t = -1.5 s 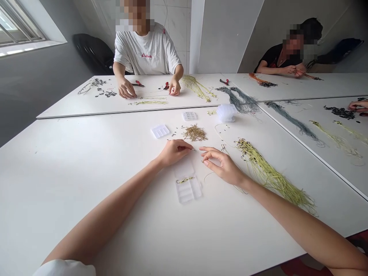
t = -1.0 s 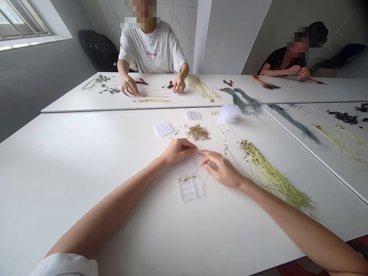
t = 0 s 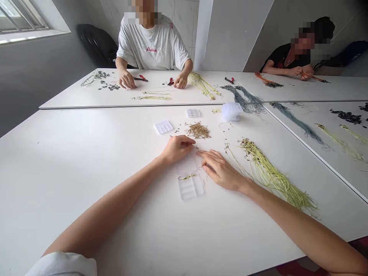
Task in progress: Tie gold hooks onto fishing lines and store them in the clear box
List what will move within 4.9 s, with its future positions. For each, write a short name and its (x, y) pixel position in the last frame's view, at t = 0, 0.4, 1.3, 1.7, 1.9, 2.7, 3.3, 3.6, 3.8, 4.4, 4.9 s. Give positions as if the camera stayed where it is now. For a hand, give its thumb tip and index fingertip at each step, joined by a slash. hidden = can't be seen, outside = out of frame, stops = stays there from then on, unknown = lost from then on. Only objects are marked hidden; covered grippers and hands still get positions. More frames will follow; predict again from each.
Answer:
yellow fishing line with gold hooks: (203, 167) (203, 167) (204, 167) (205, 168) (205, 168) (205, 167) (204, 168) (204, 167) (205, 166) (216, 152) (215, 153)
left hand: (194, 147)/(196, 144) (192, 146)/(196, 144) (193, 145)/(197, 146) (191, 143)/(197, 144) (191, 143)/(195, 143) (193, 147)/(199, 146) (190, 144)/(196, 144) (186, 143)/(191, 144) (185, 141)/(190, 140) (207, 149)/(210, 148) (210, 153)/(213, 152)
right hand: (206, 167)/(204, 170) (207, 166)/(204, 170) (208, 166)/(205, 169) (209, 166)/(206, 170) (209, 166)/(206, 169) (209, 166)/(206, 169) (209, 165)/(206, 169) (209, 166)/(206, 169) (210, 164)/(206, 167) (221, 152)/(219, 154) (225, 151)/(222, 154)

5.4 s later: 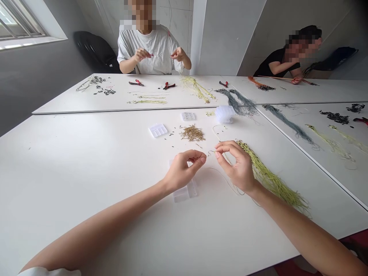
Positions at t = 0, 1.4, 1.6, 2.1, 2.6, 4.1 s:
yellow fishing line with gold hooks: (212, 153) (207, 161) stops
left hand: (206, 159)/(207, 162) (210, 165)/(207, 159) (205, 159)/(206, 159) (205, 159)/(206, 165) (201, 159)/(202, 163) (202, 154)/(200, 160)
right hand: (220, 154)/(218, 155) (209, 160)/(209, 160) (210, 160)/(210, 162) (208, 162)/(209, 163) (208, 162)/(206, 161) (211, 162)/(208, 163)

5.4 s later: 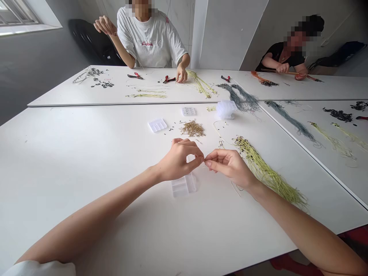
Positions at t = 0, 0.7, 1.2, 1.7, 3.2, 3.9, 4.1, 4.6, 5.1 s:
yellow fishing line with gold hooks: (205, 160) (205, 165) (208, 166) (206, 156) (209, 160) (209, 162) (211, 160) (209, 163) (208, 174)
left hand: (202, 159)/(203, 164) (201, 166)/(203, 170) (201, 165)/(202, 171) (202, 155)/(202, 161) (205, 161)/(203, 167) (209, 162)/(210, 168) (208, 159)/(211, 163) (208, 164)/(212, 161) (206, 175)/(212, 172)
right hand: (207, 163)/(206, 165) (207, 167)/(207, 170) (210, 163)/(212, 167) (207, 163)/(209, 166) (213, 161)/(217, 166) (215, 160)/(211, 156) (216, 160)/(212, 161) (213, 164)/(212, 167) (211, 175)/(207, 178)

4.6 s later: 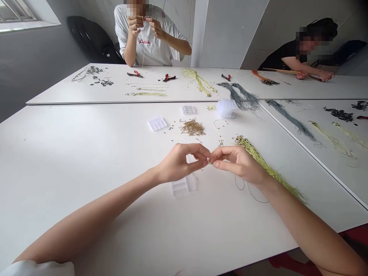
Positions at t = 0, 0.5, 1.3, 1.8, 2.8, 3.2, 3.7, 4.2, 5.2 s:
yellow fishing line with gold hooks: (209, 163) (209, 173) (206, 183) (208, 180) (210, 164) (212, 160) (212, 163) (212, 163) (210, 158)
left hand: (208, 163)/(212, 160) (207, 174)/(212, 171) (202, 181)/(208, 186) (201, 181)/(209, 186) (208, 166)/(210, 166) (209, 161)/(212, 160) (210, 158)/(213, 161) (209, 161)/(213, 163) (208, 155)/(212, 155)
right hand: (213, 164)/(213, 166) (211, 174)/(208, 177) (211, 189)/(210, 189) (211, 186)/(203, 185) (212, 167)/(211, 169) (213, 160)/(212, 164) (211, 161)/(210, 166) (211, 163)/(209, 166) (213, 158)/(210, 163)

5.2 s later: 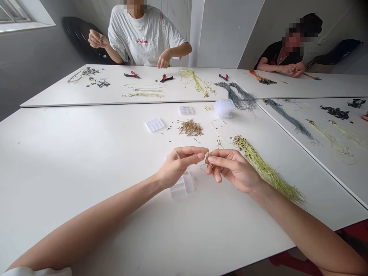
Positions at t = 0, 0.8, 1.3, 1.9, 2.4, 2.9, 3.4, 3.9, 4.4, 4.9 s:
yellow fishing line with gold hooks: (208, 159) (211, 155) (209, 155) (215, 153) (214, 150) (208, 159) (207, 161) stops
left hand: (205, 156)/(209, 156) (209, 160)/(217, 162) (208, 158)/(211, 169) (210, 163)/(215, 169) (204, 155)/(204, 159) (203, 160)/(208, 160) (203, 162)/(211, 159) (203, 159)/(207, 161) (203, 158)/(206, 161) (205, 157)/(206, 164)
right hand: (210, 159)/(207, 165) (212, 154)/(210, 155) (211, 154)/(205, 157) (217, 148)/(217, 151) (214, 151)/(214, 155) (207, 164)/(206, 165) (209, 164)/(208, 167) stops

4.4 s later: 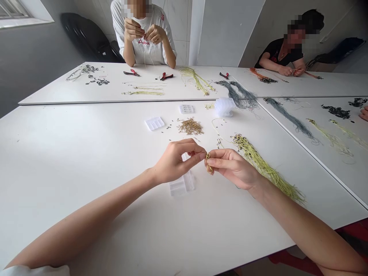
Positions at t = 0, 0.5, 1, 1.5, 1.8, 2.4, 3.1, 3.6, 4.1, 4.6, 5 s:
yellow fishing line with gold hooks: (209, 162) (209, 161) (208, 161) (217, 152) (219, 149) (219, 149) (215, 151) (213, 155) (213, 155) (219, 149) (212, 155)
left hand: (204, 156)/(206, 160) (205, 155)/(207, 162) (207, 155)/(210, 161) (211, 163)/(208, 169) (211, 173)/(208, 179) (212, 173)/(212, 172) (217, 169)/(220, 165) (215, 167)/(219, 170) (216, 168)/(219, 171) (211, 162)/(209, 169) (205, 154)/(206, 157)
right hand: (208, 162)/(209, 168) (209, 161)/(210, 166) (208, 162)/(208, 165) (216, 149)/(215, 152) (220, 145)/(220, 149) (219, 146)/(219, 150) (215, 150)/(216, 154) (215, 152)/(215, 156) (215, 152)/(216, 157) (220, 145)/(220, 150) (213, 156)/(213, 159)

